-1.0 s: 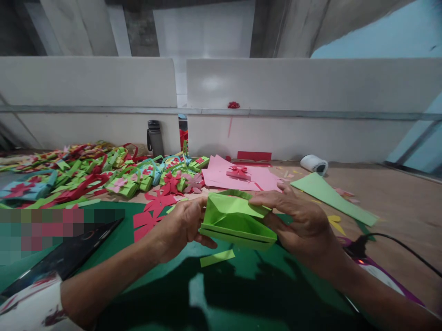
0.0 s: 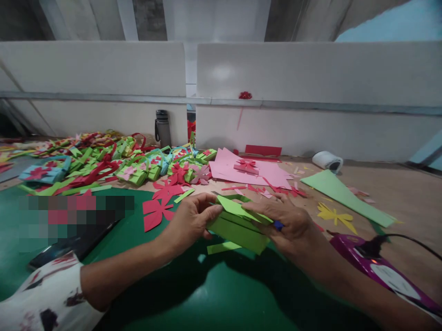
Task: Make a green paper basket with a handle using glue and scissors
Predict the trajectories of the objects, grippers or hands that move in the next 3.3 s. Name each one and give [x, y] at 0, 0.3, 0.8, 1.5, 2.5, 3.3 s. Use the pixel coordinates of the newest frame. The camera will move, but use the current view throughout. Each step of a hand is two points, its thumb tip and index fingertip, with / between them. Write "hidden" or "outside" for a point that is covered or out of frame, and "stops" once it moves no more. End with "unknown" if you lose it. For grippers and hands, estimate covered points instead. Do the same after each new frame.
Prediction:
green paper basket: [239, 225] [240, 227] [238, 237] [240, 246] [232, 225] [230, 227]
blue hot glue gun: [278, 225] [278, 225] [278, 225] [278, 225] [281, 226] [324, 236]
left hand: [225, 208]/[224, 207] [221, 227]/[222, 212] [222, 239]/[217, 231] [226, 221]/[228, 217] [214, 212]/[224, 200] [214, 212]/[225, 204]
right hand: [255, 221]/[238, 210] [252, 216]/[238, 201] [250, 223]/[236, 211] [249, 219]/[235, 215] [289, 236]/[284, 219] [319, 287]/[288, 258]

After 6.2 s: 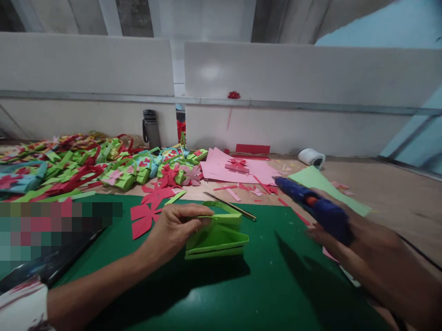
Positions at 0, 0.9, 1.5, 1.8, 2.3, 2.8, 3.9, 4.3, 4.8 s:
green paper basket: [217, 235] [221, 243] [220, 247] [224, 240] [226, 246] [226, 242] [224, 236] [225, 230] [228, 232]
blue hot glue gun: [320, 211] [285, 233] stops
left hand: [209, 221]/[216, 216] [212, 231]/[227, 223] [212, 237]/[231, 228] [205, 242]/[230, 229] [214, 241]/[235, 228] [213, 230]/[229, 223] [215, 218]/[215, 222] [220, 234]/[219, 210] [212, 236]/[216, 228]
right hand: [311, 223]/[309, 194] [234, 234]/[232, 225] [242, 229]/[234, 239] [238, 229]/[236, 231] [243, 230]/[227, 231] [241, 226]/[237, 212] [238, 225]/[232, 228] [237, 218]/[231, 216] [236, 218]/[238, 223]

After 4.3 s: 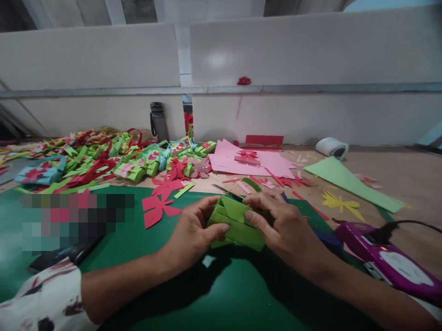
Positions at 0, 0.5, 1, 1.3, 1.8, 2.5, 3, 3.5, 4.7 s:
left hand: [231, 227]/[229, 202] [222, 229]/[226, 221] [224, 230]/[221, 231] [224, 230]/[222, 231] [216, 226]/[220, 227] [224, 230]/[227, 234] [229, 234]/[227, 237] [230, 238]/[227, 240] [234, 241]/[231, 243]
right hand: [248, 211]/[242, 209] [248, 211]/[250, 216] [247, 213]/[247, 218] [247, 217]/[243, 221] [251, 228]/[231, 220] [243, 230]/[225, 222] [247, 232]/[240, 237] [261, 229]/[254, 233] [257, 234]/[253, 242]

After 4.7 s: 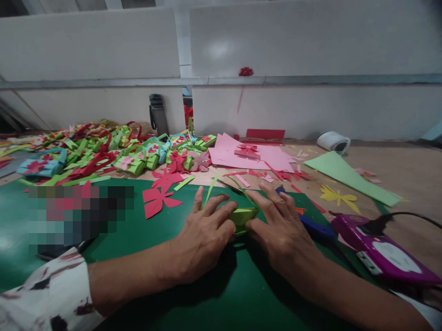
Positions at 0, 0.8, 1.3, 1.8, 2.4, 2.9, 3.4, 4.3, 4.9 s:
green paper basket: [240, 220] [243, 220] [244, 220] [241, 219] [227, 219] [227, 220] [227, 220] [222, 217] [229, 207]
left hand: [231, 231]/[229, 233] [231, 231]/[242, 219] [229, 230]/[239, 222] [232, 232]/[243, 221] [218, 223]/[218, 212] [216, 219]/[220, 205] [204, 232]/[209, 230] [205, 223]/[203, 235] [203, 215]/[200, 206]
right hand: [254, 225]/[250, 232] [256, 224]/[253, 234] [266, 222]/[269, 229] [249, 219]/[244, 218] [246, 217]/[243, 219] [245, 219]/[243, 218] [245, 219]/[243, 218] [244, 217]/[228, 210] [243, 216]/[229, 210]

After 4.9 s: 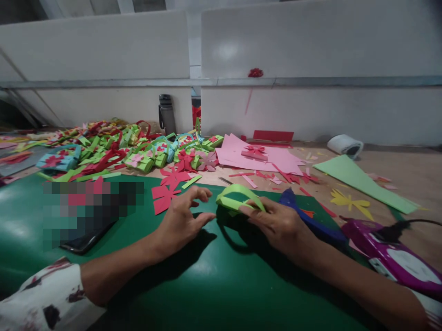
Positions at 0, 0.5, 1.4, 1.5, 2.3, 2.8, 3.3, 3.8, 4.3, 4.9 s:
green paper basket: [238, 207] [237, 217] [241, 213] [244, 212] [246, 213] [245, 214] [251, 214] [247, 204] stops
left hand: [213, 214]/[209, 204] [231, 229]/[234, 202] [246, 252]/[247, 205] [250, 259]/[252, 201] [251, 234]/[262, 195] [248, 225]/[246, 191] [237, 212]/[236, 208] [228, 213]/[241, 211] [231, 222]/[248, 224] [235, 212]/[237, 214]
right hand: [253, 217]/[238, 209] [250, 214]/[239, 205] [250, 227]/[245, 197] [251, 229]/[244, 201] [261, 213]/[252, 199] [262, 215]/[255, 195] [270, 212]/[258, 203] [276, 241]/[262, 226] [260, 233]/[262, 239] [263, 220]/[255, 213]

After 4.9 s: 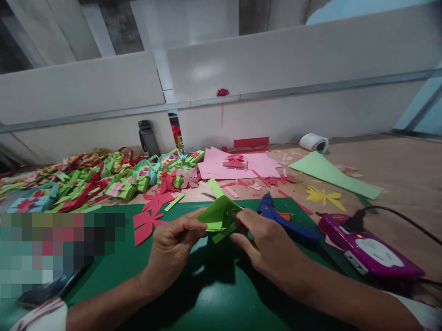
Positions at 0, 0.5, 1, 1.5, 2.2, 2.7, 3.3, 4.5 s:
green paper basket: [221, 218] [224, 231] [226, 231] [221, 228] [225, 232] [222, 228] [228, 226] [224, 221]
left hand: [205, 229]/[207, 230] [213, 242]/[213, 225] [221, 243]/[226, 224] [209, 234]/[206, 248] [208, 235]/[208, 251] [206, 238]/[201, 254] [221, 255]/[218, 251] [211, 242]/[218, 247]
right hand: [236, 231]/[230, 225] [220, 246]/[215, 247] [223, 254]/[230, 279] [216, 250]/[224, 272] [217, 264]/[226, 279] [225, 255]/[227, 263] [225, 253]/[234, 275] [238, 228]/[236, 244]

